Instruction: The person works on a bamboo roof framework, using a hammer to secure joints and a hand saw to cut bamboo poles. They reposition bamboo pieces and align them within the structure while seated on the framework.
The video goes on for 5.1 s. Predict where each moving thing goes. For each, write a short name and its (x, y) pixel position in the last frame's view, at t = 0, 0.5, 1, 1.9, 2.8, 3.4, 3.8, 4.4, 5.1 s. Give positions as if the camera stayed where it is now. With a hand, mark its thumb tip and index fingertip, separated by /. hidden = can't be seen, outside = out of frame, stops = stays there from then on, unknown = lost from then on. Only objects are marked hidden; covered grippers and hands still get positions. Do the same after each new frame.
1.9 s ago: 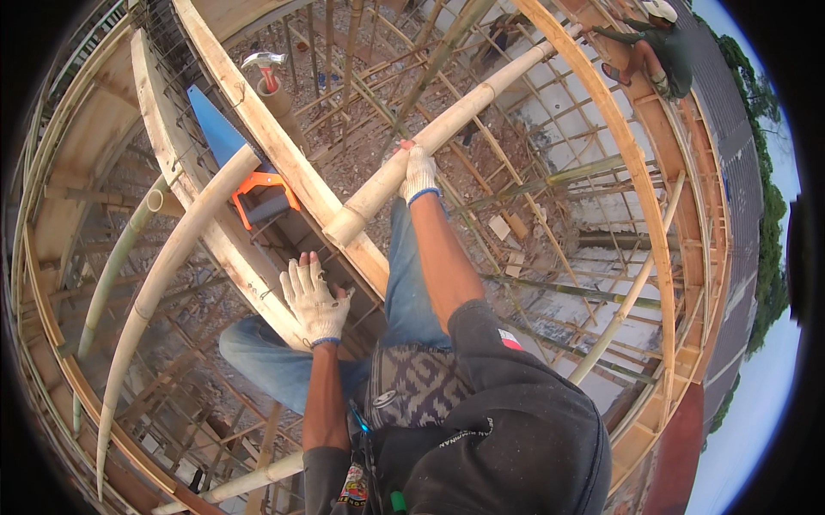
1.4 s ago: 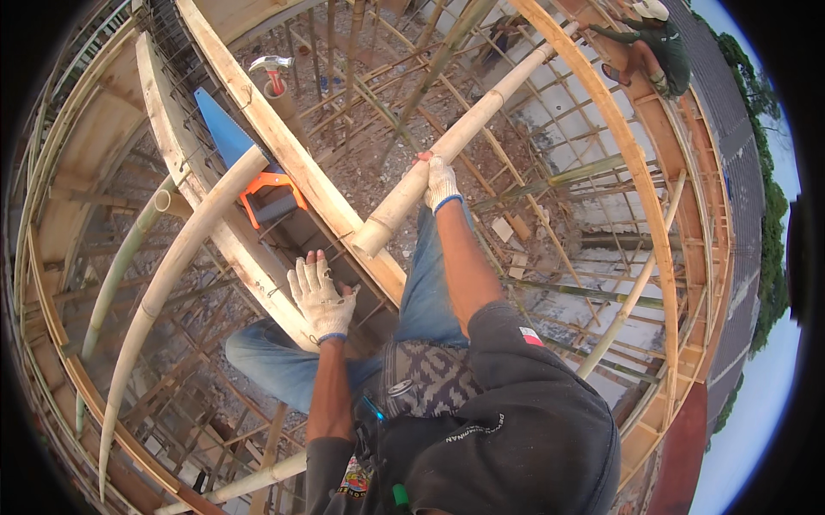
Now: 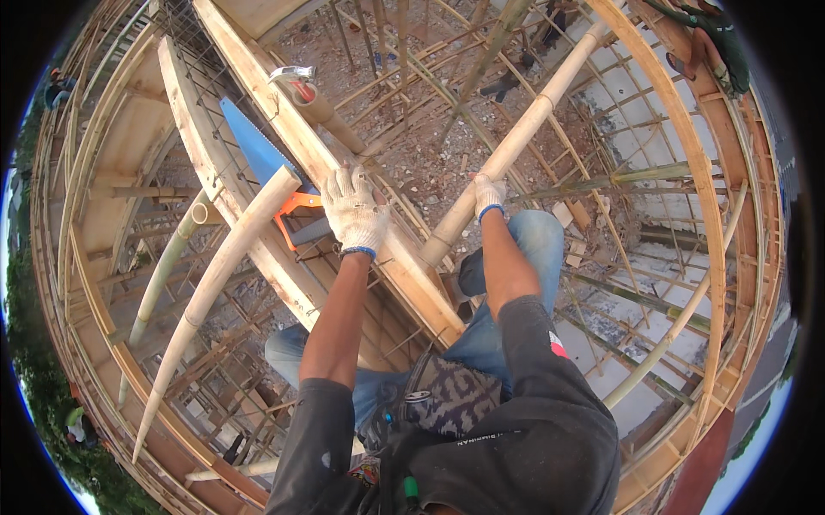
long pale bamboo pole: (518, 136) (476, 106) (463, 96) (478, 76) (456, 80) (479, 74) stops
left hand: (374, 193)/(359, 168) (380, 202)/(364, 176) (381, 207)/(367, 183) (377, 207)/(366, 186) (377, 197)/(363, 180) (384, 192)/(367, 176) (345, 247)/(323, 224) (353, 262)/(327, 244) (359, 245)/(327, 219)
right hand: (469, 172)/(483, 176) (412, 133)/(425, 141) (402, 113)/(414, 125) (394, 117)/(396, 125) (367, 144)/(361, 155) (384, 174)/(390, 179) (366, 223)/(386, 203) (367, 216)/(393, 210) (394, 164)/(402, 174)

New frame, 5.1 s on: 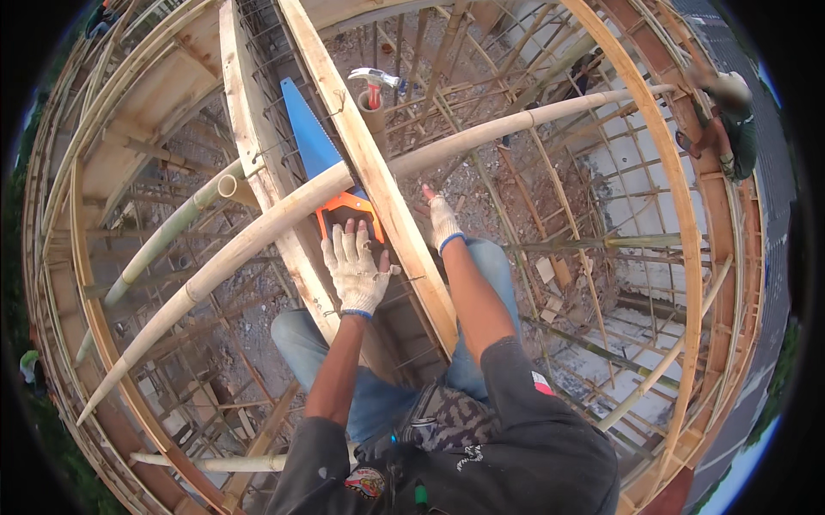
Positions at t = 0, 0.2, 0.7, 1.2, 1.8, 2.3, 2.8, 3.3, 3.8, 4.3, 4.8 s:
long pale bamboo pole: (509, 125) (501, 132) (515, 126) (528, 144) (515, 139) (536, 162) (559, 174) (553, 199) (555, 197) (561, 198) (561, 193)
right hand: (422, 187)/(424, 197) (412, 165)/(412, 177) (402, 161)/(405, 171) (422, 189)/(426, 194) (423, 169)/(422, 175) (441, 205)/(439, 208) (459, 234)/(458, 235) (469, 252)/(468, 253) (464, 258)/(465, 261) (455, 260)/(456, 261) (456, 260)/(456, 259)

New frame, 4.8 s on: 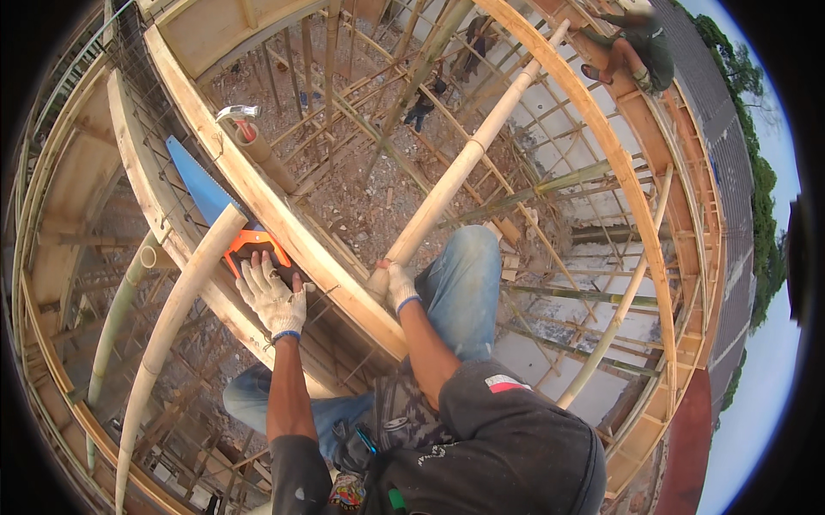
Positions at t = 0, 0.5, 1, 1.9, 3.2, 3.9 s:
long pale bamboo pole: (464, 164) (462, 171) (436, 181) (452, 151) (441, 150) (392, 127)
right hand: (379, 262)/(380, 261) (388, 258)/(394, 258) (380, 235)/(383, 238) (371, 239)/(370, 241) (387, 218)/(383, 223) (314, 182)/(314, 190)

